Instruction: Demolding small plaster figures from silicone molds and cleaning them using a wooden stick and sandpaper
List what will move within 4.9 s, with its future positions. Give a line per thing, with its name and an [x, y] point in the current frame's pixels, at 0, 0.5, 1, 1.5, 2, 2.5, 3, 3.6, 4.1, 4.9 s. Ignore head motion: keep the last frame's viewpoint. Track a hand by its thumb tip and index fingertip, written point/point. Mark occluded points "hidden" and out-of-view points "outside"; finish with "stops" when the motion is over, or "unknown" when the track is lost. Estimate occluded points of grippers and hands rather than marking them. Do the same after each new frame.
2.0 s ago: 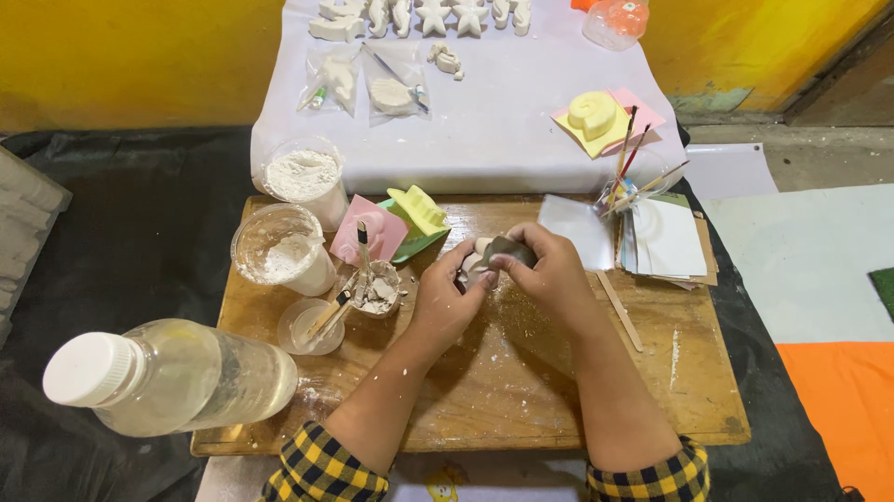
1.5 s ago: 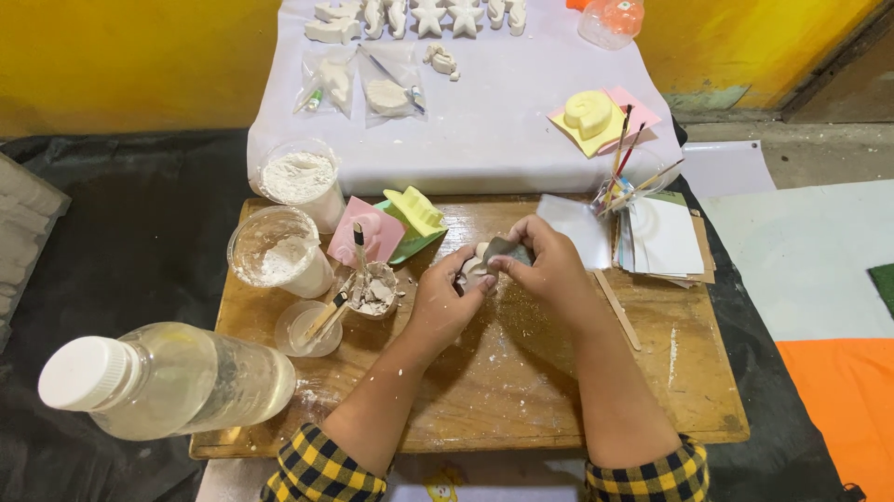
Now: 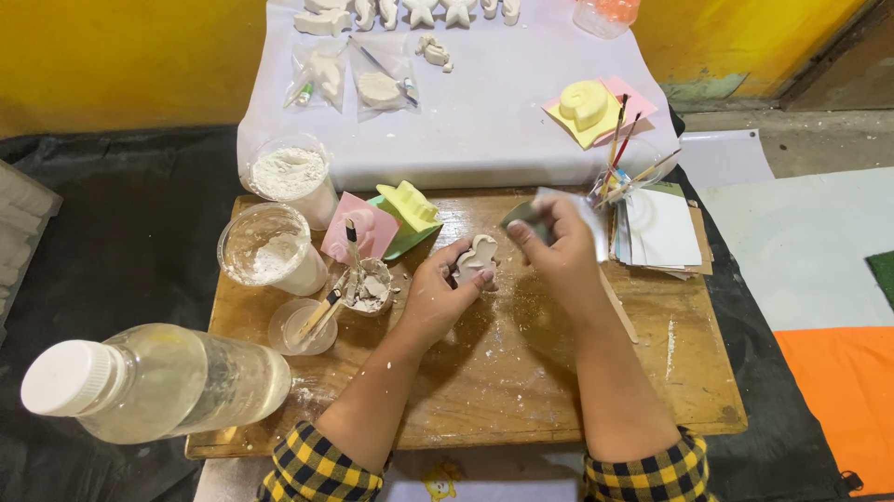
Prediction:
gray sandpaper piece: [524, 220] [499, 242] [496, 246] [495, 248] [498, 247] [502, 230] [493, 240] [496, 243] [486, 251] [488, 256]
left hand: [495, 277]/[475, 242] [495, 282]/[480, 236] [493, 280]/[476, 235] [500, 284]/[480, 236] [496, 282]/[475, 231] [478, 268]/[463, 224] [484, 280]/[470, 220] [483, 278]/[470, 220] [481, 281]/[463, 247] [484, 286]/[467, 253]
right hand: [513, 224]/[523, 218] [486, 247]/[502, 238] [489, 246]/[506, 238] [486, 250]/[505, 240] [491, 246]/[507, 238] [502, 230]/[508, 211] [481, 244]/[494, 233] [481, 244]/[494, 239] [474, 248]/[484, 241] [480, 249]/[485, 253]

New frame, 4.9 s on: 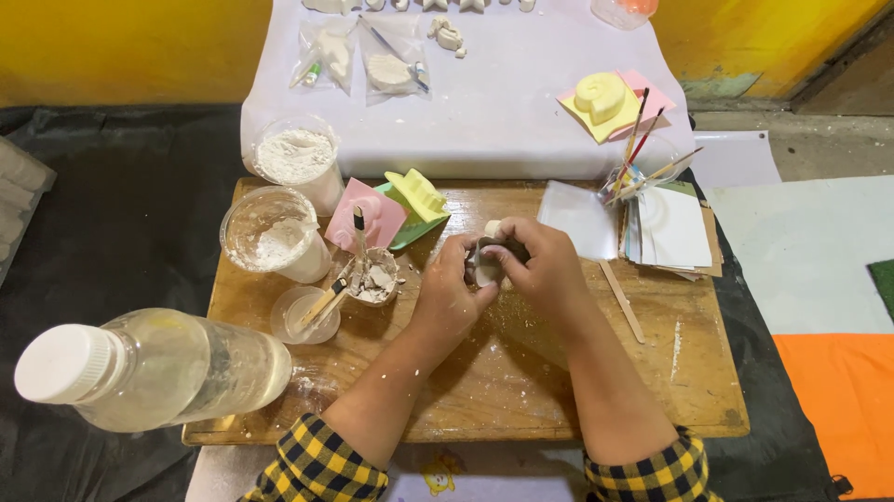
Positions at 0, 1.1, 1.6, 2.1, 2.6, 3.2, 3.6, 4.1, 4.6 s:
small white plaster figure: [486, 255] [485, 252] [489, 254] [485, 248] [489, 256] [484, 247] [490, 251] [499, 241] [500, 247]
gray sandpaper piece: [501, 248] [502, 246] [514, 237] [530, 219] [513, 244] [528, 202] [508, 210] stops
left hand: [494, 279]/[479, 245] [495, 276]/[476, 240] [495, 275]/[477, 238] [500, 273]/[474, 229] [500, 279]/[485, 238] [497, 269]/[478, 217] [505, 277]/[487, 234] [484, 250]/[476, 245] [478, 242]/[487, 246]
right hand: [493, 241]/[498, 245] [490, 237]/[501, 240] [496, 235]/[512, 239] [536, 210]/[537, 216] [495, 238]/[509, 240] [542, 221]/[517, 208] [502, 235]/[499, 222] [512, 235]/[507, 218] [507, 247]/[509, 228]

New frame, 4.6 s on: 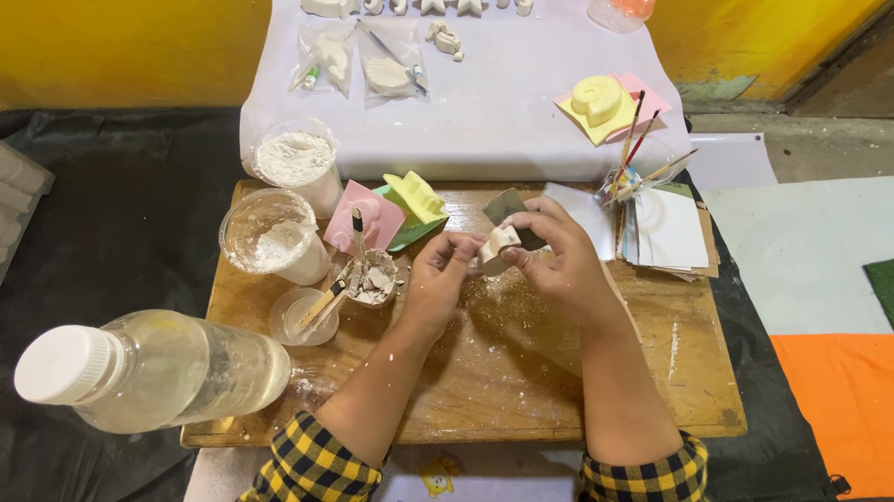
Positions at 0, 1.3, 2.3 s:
small white plaster figure: [497, 248] [514, 240] [510, 240]
gray sandpaper piece: [508, 212] [529, 201] [526, 202]
left hand: [475, 244]/[484, 247] [490, 258]/[472, 281] [477, 267]/[493, 259]
right hand: [504, 249]/[506, 230] [524, 234]/[526, 217] [518, 235]/[523, 217]

